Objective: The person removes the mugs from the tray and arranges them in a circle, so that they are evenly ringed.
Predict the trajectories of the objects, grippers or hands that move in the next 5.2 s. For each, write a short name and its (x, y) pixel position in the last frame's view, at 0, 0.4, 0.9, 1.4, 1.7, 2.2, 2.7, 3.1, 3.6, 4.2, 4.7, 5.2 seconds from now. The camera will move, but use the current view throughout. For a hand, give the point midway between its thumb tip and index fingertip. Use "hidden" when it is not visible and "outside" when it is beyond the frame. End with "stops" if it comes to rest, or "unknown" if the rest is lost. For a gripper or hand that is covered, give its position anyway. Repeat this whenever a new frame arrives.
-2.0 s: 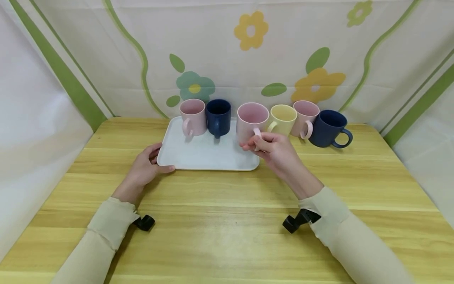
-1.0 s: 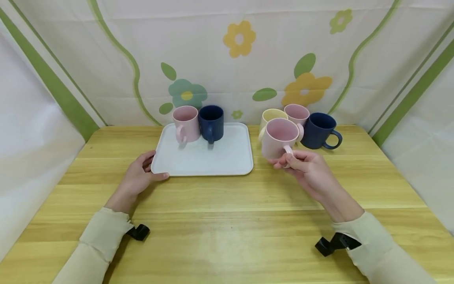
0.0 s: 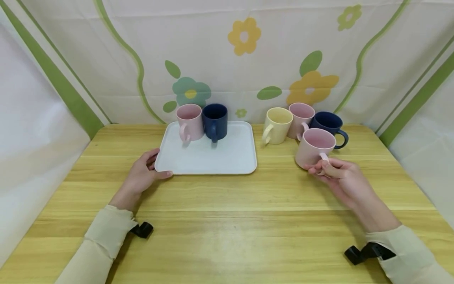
pink mug: (315, 149) (323, 150) (328, 150) (329, 149) (329, 149) (327, 150) stops
right hand: (320, 166) (332, 166) (344, 166) (347, 163) (347, 162) (349, 164) (359, 154) (360, 139) (320, 134) (270, 131) (249, 133) (232, 134)

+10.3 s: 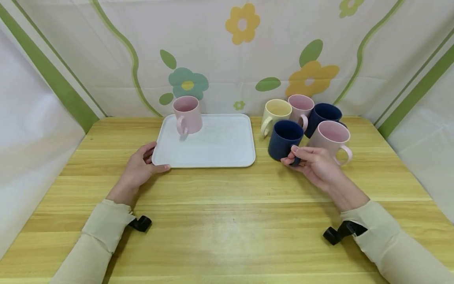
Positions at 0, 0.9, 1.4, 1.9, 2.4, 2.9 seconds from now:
right hand: (293, 153) (286, 148) (285, 147) (283, 148) (297, 145) (288, 132)

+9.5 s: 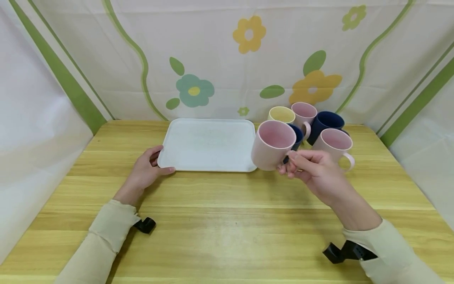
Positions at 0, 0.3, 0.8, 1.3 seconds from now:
pink mug: (273, 145) (289, 148) (309, 151) (322, 152)
right hand: (293, 164) (311, 168) (334, 172) (343, 172)

